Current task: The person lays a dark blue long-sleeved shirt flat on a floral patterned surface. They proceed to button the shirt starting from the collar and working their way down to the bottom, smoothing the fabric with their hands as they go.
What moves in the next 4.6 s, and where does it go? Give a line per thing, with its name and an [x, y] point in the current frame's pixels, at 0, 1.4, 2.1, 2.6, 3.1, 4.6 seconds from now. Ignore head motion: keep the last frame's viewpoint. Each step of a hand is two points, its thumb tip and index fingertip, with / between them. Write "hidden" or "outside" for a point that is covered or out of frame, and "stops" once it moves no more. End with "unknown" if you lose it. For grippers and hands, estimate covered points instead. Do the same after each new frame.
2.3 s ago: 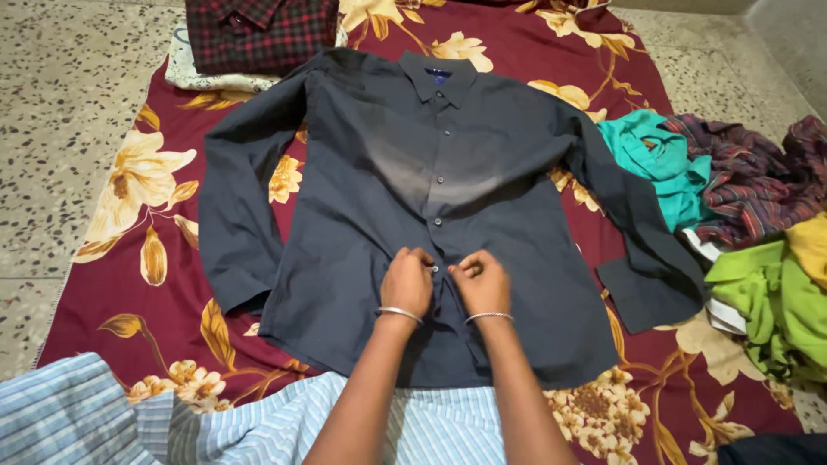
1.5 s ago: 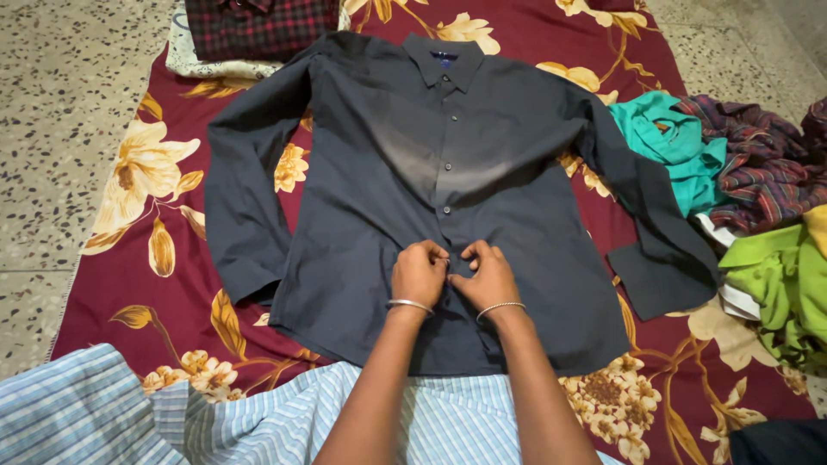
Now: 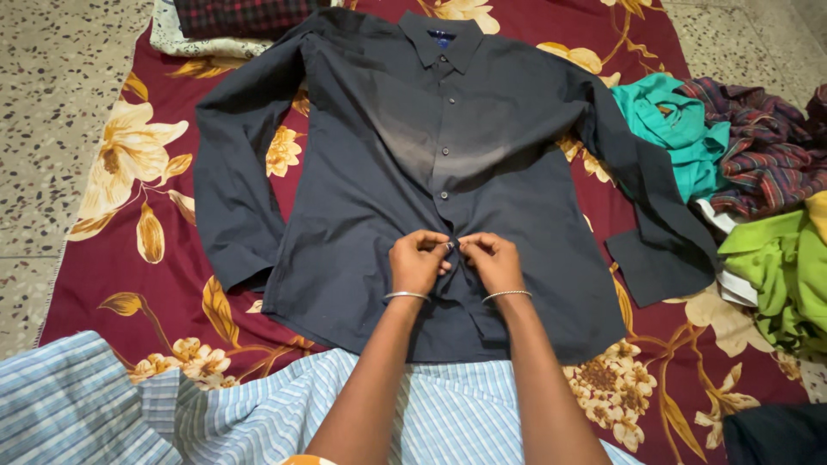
dark blue long-sleeved shirt: [445, 187] [445, 189] [444, 190] [444, 179] [442, 196] [450, 158]
left hand: [446, 243]/[446, 240] [444, 243]/[434, 235] [444, 237]/[438, 231] [369, 157]/[347, 145] [346, 112]/[341, 115] [435, 239]/[429, 230]
right hand: [467, 246]/[460, 244] [457, 247]/[458, 245] [462, 242]/[458, 242] [535, 175]/[534, 167] [541, 125]/[546, 129] [554, 236]/[567, 210]

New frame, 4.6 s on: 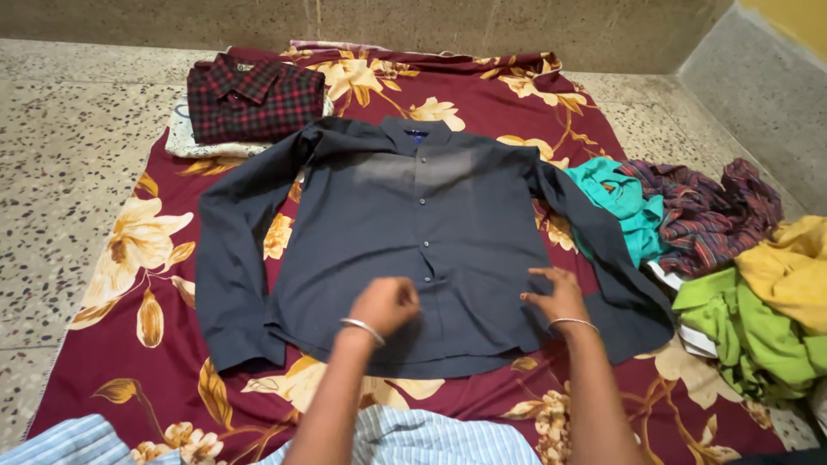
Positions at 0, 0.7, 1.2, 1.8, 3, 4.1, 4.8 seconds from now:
dark blue long-sleeved shirt: [425, 235] [435, 239] [434, 239] [432, 237] [437, 249] [431, 262] [430, 258]
left hand: [416, 306]/[411, 299] [454, 347]/[450, 334] [443, 358]/[438, 341] [344, 288]/[336, 277] [311, 316]/[282, 326] [324, 314]/[286, 280] [428, 314]/[426, 308]
right hand: [525, 300]/[534, 275] [467, 335]/[472, 328] [459, 355]/[460, 349] [550, 318]/[570, 306] [573, 324]/[588, 332] [530, 319]/[547, 302] [444, 316]/[452, 314]

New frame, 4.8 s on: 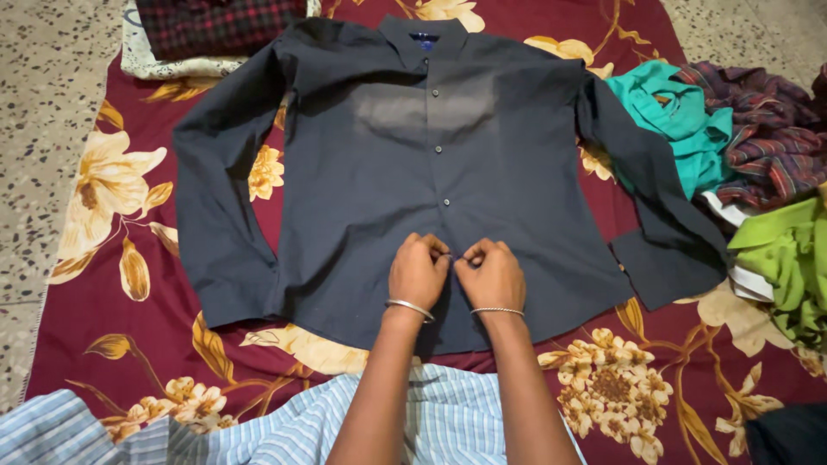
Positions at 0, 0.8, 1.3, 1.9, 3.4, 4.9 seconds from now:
left hand: [443, 260]/[441, 254] [444, 261]/[445, 259] [447, 259]/[447, 258] [443, 261]/[444, 251] [450, 255]/[436, 252] [308, 216]/[297, 201]
right hand: [462, 262]/[471, 260] [467, 252]/[463, 251] [464, 261]/[460, 260] [465, 261]/[458, 260] [455, 266]/[457, 261] [596, 242]/[611, 218]

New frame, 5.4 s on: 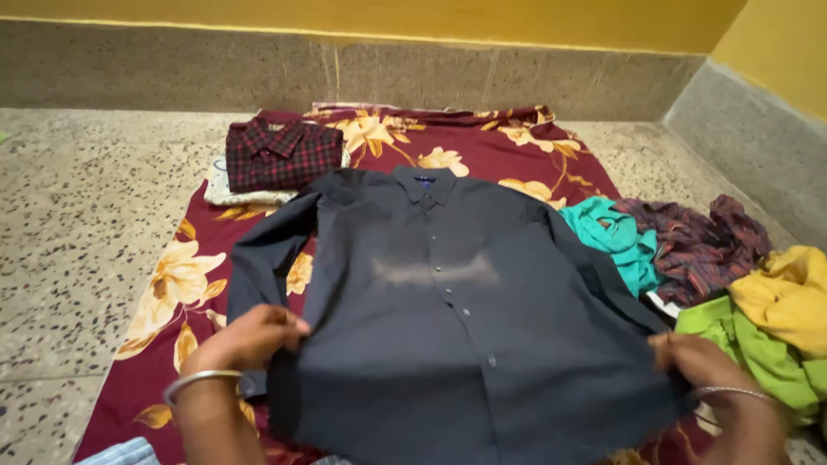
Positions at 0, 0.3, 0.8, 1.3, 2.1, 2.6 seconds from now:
dark blue long-sleeved shirt: [447, 287] [442, 338] [439, 329] [433, 330] [436, 293] [451, 299]
left hand: [299, 341]/[305, 333] [321, 353]/[298, 337] [324, 343]/[324, 338] [341, 274]/[337, 277] [351, 197]/[346, 199] [389, 277]/[390, 261]
right hand: [657, 353]/[651, 342] [602, 380]/[607, 373] [574, 374]/[582, 365] [483, 297]/[496, 274] [454, 300]/[461, 270] [490, 266]/[504, 253]

